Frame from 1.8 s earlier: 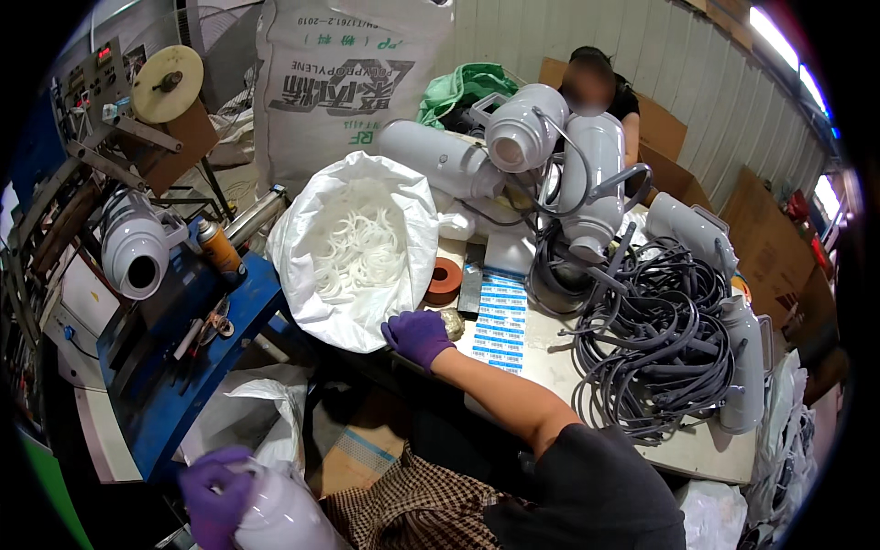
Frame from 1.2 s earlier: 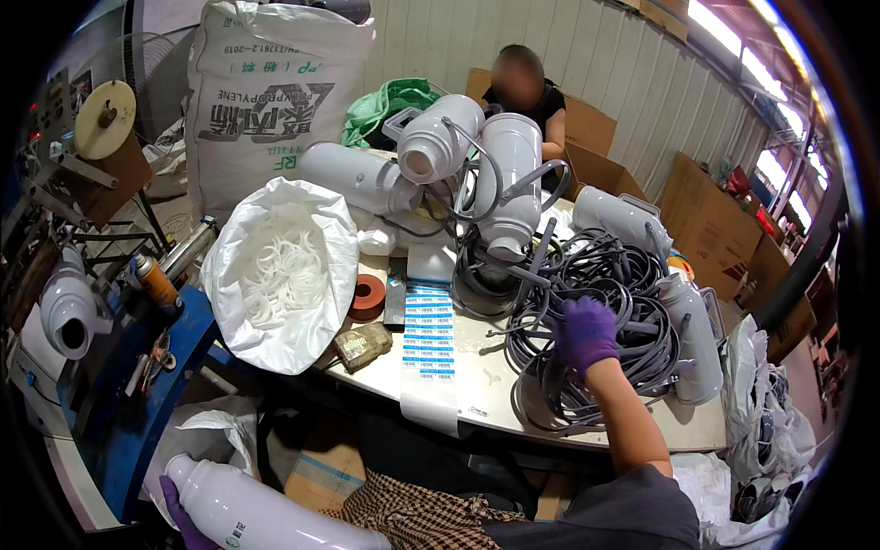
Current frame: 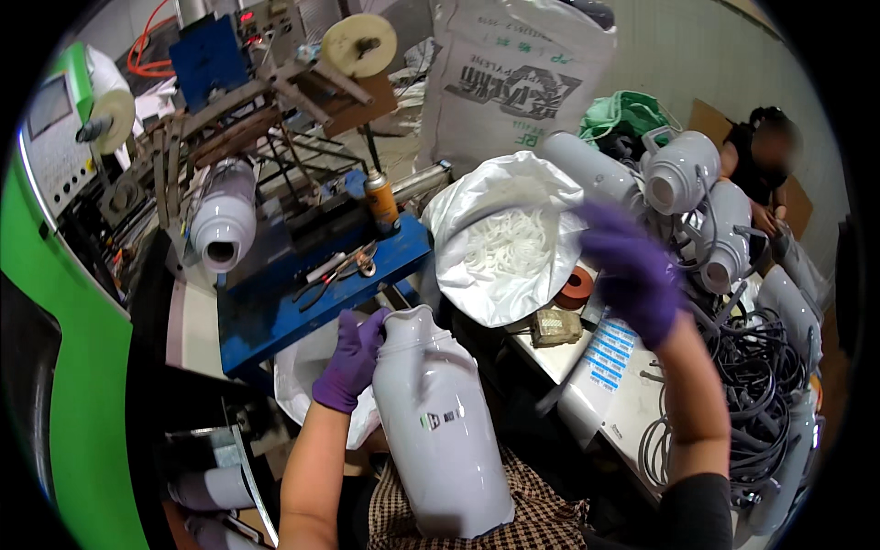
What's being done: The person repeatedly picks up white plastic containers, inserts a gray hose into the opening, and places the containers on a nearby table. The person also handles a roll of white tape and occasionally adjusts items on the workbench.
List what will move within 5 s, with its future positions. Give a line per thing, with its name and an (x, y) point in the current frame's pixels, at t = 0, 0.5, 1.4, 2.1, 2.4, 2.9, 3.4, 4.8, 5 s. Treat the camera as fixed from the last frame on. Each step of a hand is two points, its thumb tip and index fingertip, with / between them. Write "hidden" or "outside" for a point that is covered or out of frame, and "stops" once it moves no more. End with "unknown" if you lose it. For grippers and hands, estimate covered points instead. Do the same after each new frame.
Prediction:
light gray plastic thermos shell: (437, 423) (395, 439) (415, 439) (441, 423) (424, 428) (427, 440) (422, 441) hidden hidden
curved gray plastic handle: (484, 209) (350, 296) (345, 510) (396, 252) (365, 260) (393, 268) (428, 277) hidden hidden
left hand: (350, 316)/(398, 314) (280, 355)/(327, 350) (339, 330)/(392, 332) (366, 346)/(374, 321) (350, 363)/(355, 334) (380, 371)/(385, 365) (381, 352)/(376, 339) (393, 461)/(384, 448) (249, 487)/(251, 486)
right hand: (598, 281)/(578, 242) (405, 339)/(387, 335) (418, 448)/(420, 420) (457, 305)/(439, 292) (464, 297)/(430, 302) (420, 331)/(383, 325) (415, 331)/(382, 327) unknown

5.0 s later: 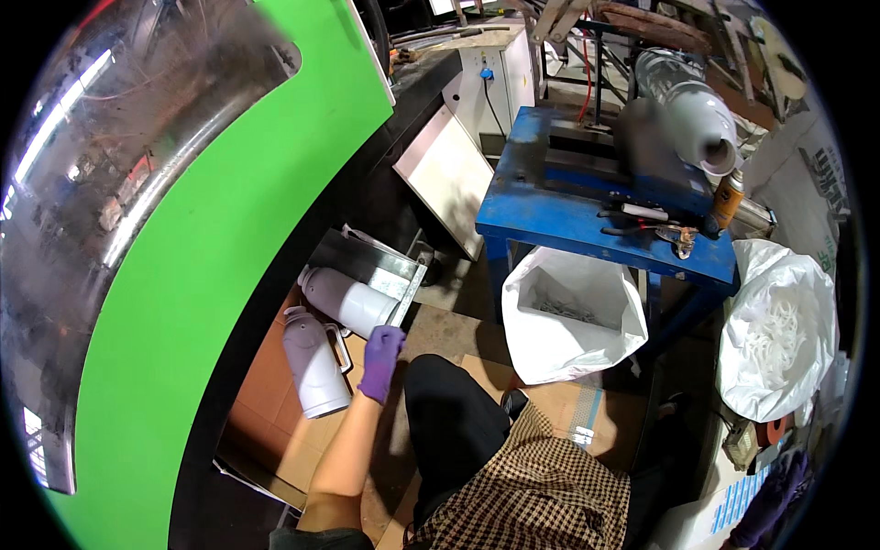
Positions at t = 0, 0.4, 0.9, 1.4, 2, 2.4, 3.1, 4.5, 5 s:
light gray plastic thermos shell: (348, 300) (348, 300) (340, 292) (559, 373) (631, 428) (602, 378) (601, 344) (599, 360) (586, 347)
thin gray plastic sprue: hidden hidden hidden hidden (509, 382) (595, 413) hidden (650, 414) hidden
left hand: (398, 330)/(400, 331) (388, 322)/(385, 307) (348, 326)/(320, 309) (511, 447)/(513, 400) (578, 414)/(581, 363) (603, 438)/(616, 383) (615, 391)/(624, 373) (602, 411)/(620, 356) (601, 411)/(632, 378)
right hand: (793, 473)/(803, 453) (748, 433)/(747, 425) (659, 447)/(656, 436) (615, 411)/(622, 383) (692, 451)/(710, 425) (576, 452)/(588, 423) (574, 424)/(580, 389) (631, 444)/(637, 410) (597, 424)/(602, 411)

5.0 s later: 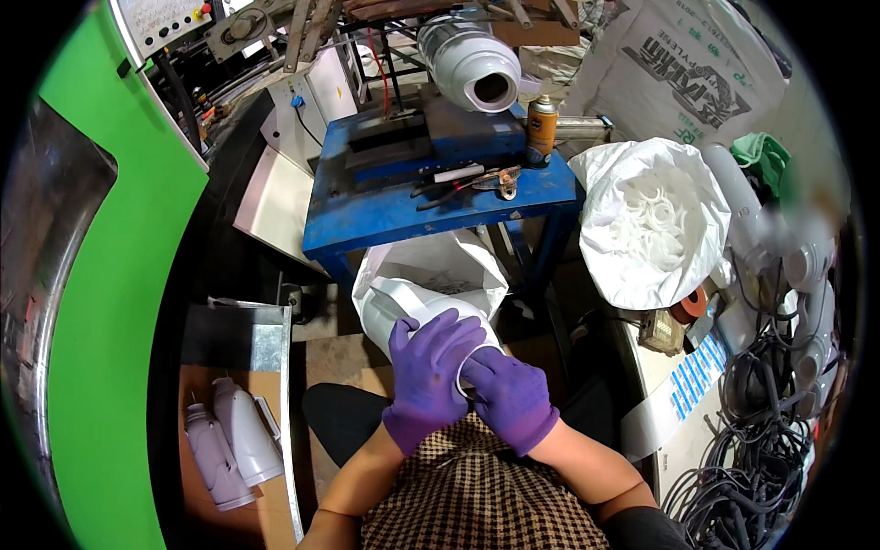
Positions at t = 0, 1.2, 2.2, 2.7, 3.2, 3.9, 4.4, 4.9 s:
light gray plastic thermos shell: (470, 63) (470, 63) (470, 63) (470, 63) (470, 63) (612, 324) (521, 410) (504, 396)
light gray plastic thermos shell: (419, 327) (481, 362) (619, 354) (619, 349) (492, 308) (387, 143) (492, 46) (384, 80)
blue and white barcode sticker: hidden hidden (685, 307) (657, 296) (537, 259) (448, 60) hidden hidden
left hand: (472, 375)/(481, 335) (511, 435)/(515, 406) (545, 446)/(566, 468) (547, 439)/(569, 461) (421, 403)/(377, 346) (367, 263)/(312, 206) (498, 115)/(509, 66) (471, 392)/(476, 362)
right hand: (472, 388)/(467, 376) (492, 450)/(486, 446) (693, 307)/(688, 314) (663, 292)/(675, 282) (567, 227)/(566, 224) (647, 392)/(670, 387) (525, 425)/(537, 408) (632, 304)/(636, 310)

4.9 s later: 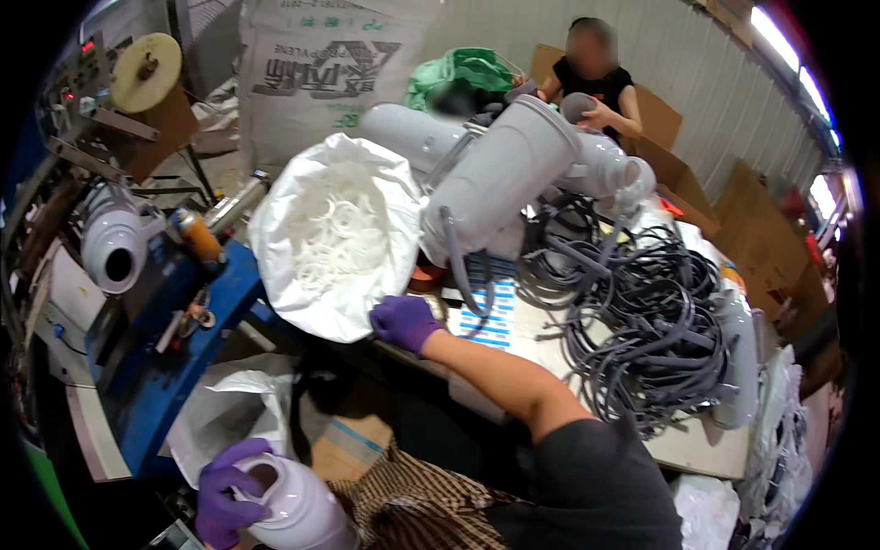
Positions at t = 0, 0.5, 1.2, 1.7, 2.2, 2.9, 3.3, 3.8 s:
light gray plastic thermos shell: (291, 509) (287, 497) (299, 491) (302, 487) (308, 485) (288, 516) (302, 488) (300, 498)
curved gray plastic handle: hidden hidden hidden hidden hidden outside (162, 337) (149, 366)
left hand: (271, 522)/(256, 498) (185, 451)/(193, 435) (187, 433)/(204, 418) (194, 433)/(210, 418) (203, 423)/(218, 409) (189, 461)/(206, 433) (189, 442)/(163, 417) (157, 468)/(158, 441)
right hand: (366, 319)/(377, 319) (571, 319)/(576, 308) (556, 289)/(540, 298) (620, 236)/(609, 230) (494, 255)/(475, 248) (227, 490)/(233, 480) (236, 366)/(216, 378) (253, 370)/(220, 394)

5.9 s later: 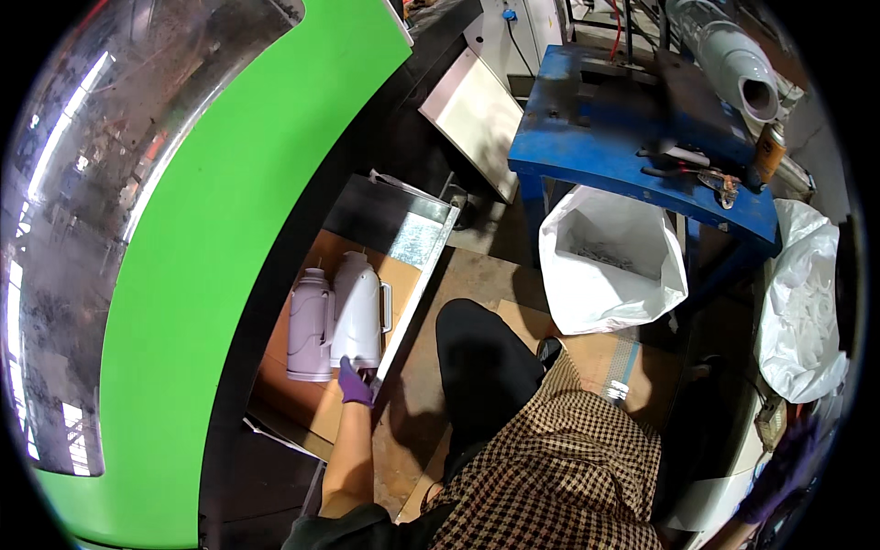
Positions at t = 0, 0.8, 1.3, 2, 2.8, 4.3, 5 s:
light gray plastic thermos shell: (357, 311) (612, 359) (661, 407) (651, 408) (618, 284) (614, 292) (632, 325)
left hand: (344, 354)/(356, 358) (516, 403)/(513, 350) (629, 471)/(667, 374) (661, 472)/(694, 443) (639, 326)/(640, 281) (660, 369)/(687, 334) (642, 423)/(659, 403)
right hand: (808, 444)/(815, 417) (774, 404)/(764, 339) (639, 451)/(716, 394) (621, 490)/(643, 463) (676, 396)/(699, 346) (652, 384)/(654, 371) (640, 471)/(652, 447)

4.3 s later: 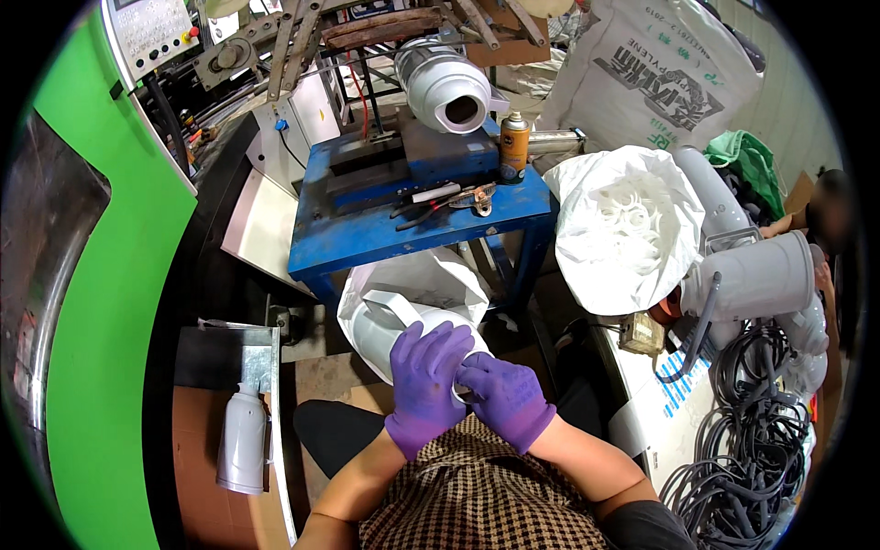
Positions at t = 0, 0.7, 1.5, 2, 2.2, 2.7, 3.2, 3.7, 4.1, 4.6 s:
light gray plastic thermos shell: (406, 341) (460, 356) (596, 379) (605, 378) (591, 372) (607, 373) (704, 404) (718, 402) (719, 397) (730, 410)
blue and white barcode sticker: hidden hidden (678, 383) (657, 334) (648, 333) (626, 330) (730, 425) (754, 429) (750, 430) (758, 445)
left hand: (473, 378)/(472, 341) (482, 426)/(483, 404) (524, 441)/(547, 484) (528, 464)/(553, 485) (522, 455)/(547, 473) (503, 432)/(526, 447) (531, 420)/(559, 423) (573, 379)/(603, 323) (571, 390)/(603, 329) (579, 415)/(627, 355)
right hand: (472, 393)/(462, 384) (505, 462)/(495, 440) (685, 386)/(687, 383) (658, 323)/(660, 327) (642, 317)/(649, 319) (649, 323)/(656, 317) (769, 408)/(764, 410) (762, 460)/(795, 442) (750, 456)/(794, 443) (756, 466)/(794, 455)

